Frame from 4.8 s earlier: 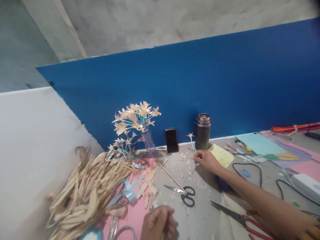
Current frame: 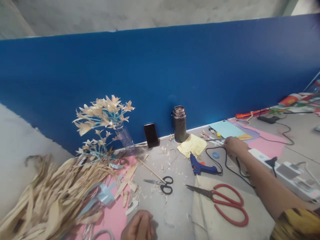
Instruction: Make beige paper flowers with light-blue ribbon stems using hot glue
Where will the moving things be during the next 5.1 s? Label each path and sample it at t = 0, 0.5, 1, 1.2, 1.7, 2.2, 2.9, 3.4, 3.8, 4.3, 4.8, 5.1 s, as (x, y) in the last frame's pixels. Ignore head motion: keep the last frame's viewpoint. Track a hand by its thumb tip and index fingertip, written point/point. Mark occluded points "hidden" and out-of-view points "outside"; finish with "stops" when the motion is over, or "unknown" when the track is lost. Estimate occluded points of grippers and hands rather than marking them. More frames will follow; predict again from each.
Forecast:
beige paper flower sprig on thin wire: (216, 141) (214, 140) (224, 122) (211, 121) (159, 175) (162, 174) (157, 152) (160, 155) (170, 145) (171, 147) (169, 148) (167, 149)
short light-blue ribbon strip: hidden hidden hidden hidden hidden (108, 196) (144, 168) (160, 170) (168, 166) (166, 172) (166, 176) (165, 180)
right hand: (224, 145)/(225, 146) (221, 144)/(221, 146) (229, 136)/(228, 139) (213, 146)/(216, 150) (169, 187)/(177, 192) (171, 187)/(175, 192) (156, 173)/(158, 179) (160, 164)/(167, 172) (170, 158)/(175, 165) (169, 163)/(174, 170) (168, 165)/(173, 172) (165, 170)/(169, 177)

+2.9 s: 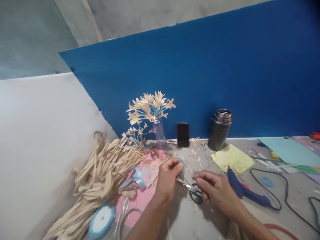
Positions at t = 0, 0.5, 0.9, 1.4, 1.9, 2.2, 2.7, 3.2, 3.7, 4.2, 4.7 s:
beige paper flower sprig on thin wire: (195, 155) (198, 159) (213, 152) (213, 155) (211, 156) (207, 156) (210, 154) (199, 163) (197, 163) (197, 163) (201, 161)
short light-blue ribbon strip: (181, 168) (196, 175) (208, 175) (205, 181) (205, 186) (204, 190) (197, 185) (199, 184) (201, 186) (200, 187) (190, 176)
left hand: (184, 164)/(183, 164) (196, 183)/(196, 177) (174, 184)/(177, 187) (203, 188)/(205, 199) (185, 171)/(186, 178) (208, 189)/(202, 187) (203, 180)/(199, 181) (199, 175)/(194, 179) (204, 177)/(199, 183) (200, 174)/(195, 181) (196, 171)/(193, 176)
right hand: (195, 179)/(194, 184) (199, 170)/(204, 180) (213, 168)/(216, 176) (210, 173)/(214, 182) (210, 175)/(213, 184) (205, 179)/(206, 187) (207, 173)/(205, 174) (199, 183)/(202, 189) (203, 184)/(207, 192) (201, 180)/(203, 189) (207, 174)/(212, 184)

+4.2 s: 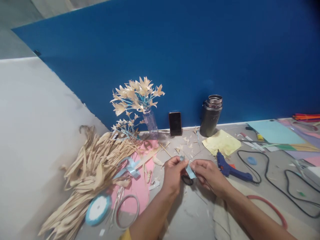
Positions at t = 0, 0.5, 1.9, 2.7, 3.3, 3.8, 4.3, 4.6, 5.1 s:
short light-blue ribbon strip: (189, 171) (180, 162) (209, 143) (209, 138) (209, 139) (209, 138) (209, 138) (207, 136) (191, 118)
dark blue hot glue gun: (230, 169) (230, 169) (236, 162) (231, 136) (230, 136) (228, 138) (231, 138) (236, 140) (239, 150)
left hand: (189, 159)/(185, 166) (186, 157)/(183, 162) (207, 147)/(206, 149) (206, 141)/(206, 141) (206, 141)/(205, 141) unknown
right hand: (190, 165)/(193, 173) (197, 159)/(202, 167) (237, 167)/(232, 162) (227, 142)/(230, 153) (226, 141)/(232, 152) (224, 143)/(227, 153) (227, 144)/(227, 150) (232, 145)/(234, 149) (231, 153)/(237, 153)

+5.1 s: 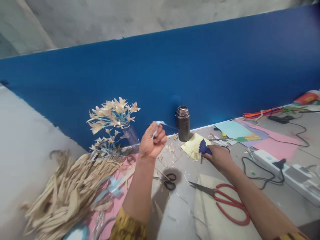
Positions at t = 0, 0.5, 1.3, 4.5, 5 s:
short light-blue ribbon strip: (157, 128) (99, 186) (131, 209) hidden (76, 214)
dark blue hot glue gun: (205, 149) (205, 151) (206, 159) stops
left hand: (158, 123)/(158, 129) (103, 180)/(105, 183) (135, 200)/(137, 206) unknown
right hand: (204, 153)/(209, 152) (208, 155)/(209, 151) (216, 89)/(218, 104) (218, 157)/(220, 157) unknown

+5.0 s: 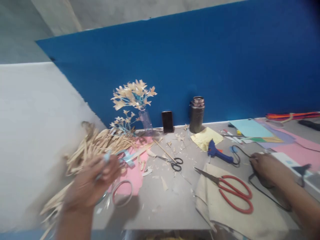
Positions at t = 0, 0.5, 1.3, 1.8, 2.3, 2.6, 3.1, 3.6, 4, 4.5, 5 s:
beige paper flower sprig on thin wire: (181, 141) (181, 141) (178, 138) (176, 133) (176, 134) (176, 134) (176, 134) (177, 132) (173, 134) (169, 135) (168, 135)
short light-blue ribbon strip: (106, 161) (140, 164) (159, 139) (177, 150) (179, 155) (179, 155) (179, 157) (178, 151) (172, 149) stops
left hand: (109, 160)/(102, 172) (142, 161)/(140, 166) (161, 133)/(162, 135) (179, 143)/(179, 144) (180, 147)/(180, 151) (179, 145)/(178, 150) (179, 146)/(178, 151) (176, 141)/(179, 147) (174, 142)/(172, 148) (171, 141)/(171, 146) (169, 140)/(169, 145)

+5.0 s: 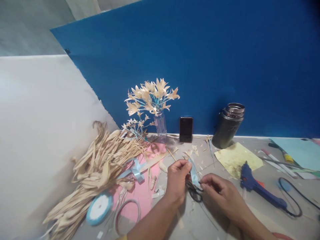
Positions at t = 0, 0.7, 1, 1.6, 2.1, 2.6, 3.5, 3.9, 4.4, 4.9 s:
beige paper flower sprig on thin wire: (190, 154) (190, 155) (189, 157) (191, 159) (193, 160) (197, 160) (196, 163) (197, 163) (201, 161) (202, 163)
short light-blue ribbon strip: (194, 173) (194, 174) (195, 174) (201, 177) (201, 174) (202, 173) (202, 184) (202, 184) (202, 182) (201, 185)
left hand: (193, 163)/(191, 168) (194, 164)/(192, 166) (193, 164)/(191, 169) (193, 164)/(190, 169) (194, 167)/(192, 172) (199, 172)/(198, 169) (200, 174)/(199, 175) (203, 174)/(199, 176) (203, 174)/(200, 174) (209, 178)/(205, 177)
right hand: (203, 185)/(203, 190) (203, 186)/(203, 190) (203, 186)/(204, 192) (207, 178)/(201, 176) (210, 187)/(208, 190) (207, 178)/(208, 187) (205, 183)/(209, 188) (203, 182)/(210, 189) (202, 182)/(208, 189) (203, 186)/(208, 192)

